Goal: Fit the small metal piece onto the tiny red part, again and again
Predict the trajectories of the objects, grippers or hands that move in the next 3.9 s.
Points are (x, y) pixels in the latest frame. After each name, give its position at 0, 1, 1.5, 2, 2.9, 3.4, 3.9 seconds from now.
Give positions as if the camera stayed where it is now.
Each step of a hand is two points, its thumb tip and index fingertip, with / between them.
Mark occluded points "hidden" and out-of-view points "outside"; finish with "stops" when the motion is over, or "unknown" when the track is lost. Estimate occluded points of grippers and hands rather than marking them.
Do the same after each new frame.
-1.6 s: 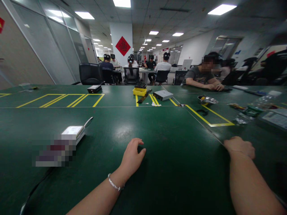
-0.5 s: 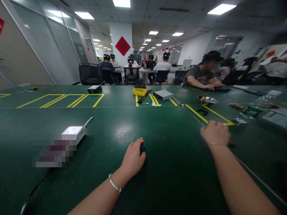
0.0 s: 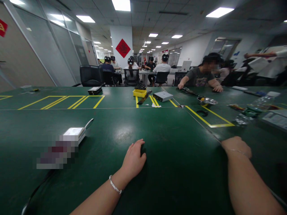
tiny red part: (230, 144) (230, 144) (230, 144) (202, 146) (149, 150) (147, 146) hidden
small metal piece: hidden (157, 138) (144, 149) (144, 147) (143, 143) stops
left hand: (143, 154)/(145, 142) (149, 153)/(147, 145) (145, 151)/(148, 146) (145, 149)/(147, 142) (143, 145)/(146, 148) (144, 145)/(146, 146) (144, 146)/(144, 144)
right hand: (226, 140)/(235, 140) (160, 138)/(158, 137) (171, 133)/(170, 131) (218, 138)/(219, 138) (149, 143)/(150, 148) (150, 147)/(150, 145) (149, 147)/(147, 145)

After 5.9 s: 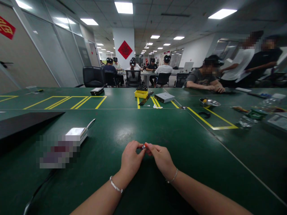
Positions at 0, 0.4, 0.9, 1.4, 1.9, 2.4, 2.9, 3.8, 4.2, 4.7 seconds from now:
tiny red part: (146, 145) (158, 137) (176, 139) (200, 142) (233, 147) (233, 147) (233, 147) (233, 147) (233, 147) hidden
small metal piece: (143, 147) (158, 140) (185, 142) (211, 144) (237, 147) hidden hidden (164, 138) (144, 147) (142, 144)
left hand: (144, 148)/(143, 149) (146, 151)/(145, 146) (142, 148)/(143, 144) (143, 150)/(145, 146) (144, 151)/(145, 141) (146, 153)/(146, 142) (144, 150)/(147, 147) (149, 154)/(148, 143) (145, 148)/(147, 144) (144, 145)/(147, 141)
right hand: (149, 144)/(144, 148) (160, 136)/(158, 135) (229, 137)/(232, 137) unknown

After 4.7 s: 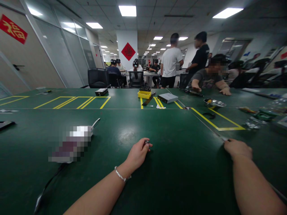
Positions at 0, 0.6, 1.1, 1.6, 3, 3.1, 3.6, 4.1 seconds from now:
tiny red part: hidden hidden (154, 139) (157, 140) (155, 145) (155, 145) (155, 142) (155, 142)
left hand: (148, 144)/(150, 140) (149, 145)/(150, 143) (147, 141)/(150, 140) (149, 146)/(150, 142) (146, 140)/(150, 148) (147, 140)/(150, 147) (150, 145)/(149, 143) (149, 144)/(149, 143)
right hand: (225, 142)/(226, 142) (180, 132)/(179, 131) (156, 139)/(155, 137) (157, 138)/(156, 140) (153, 149)/(154, 144) (153, 148)/(154, 145) (154, 141)/(153, 143) (155, 140)/(153, 143)

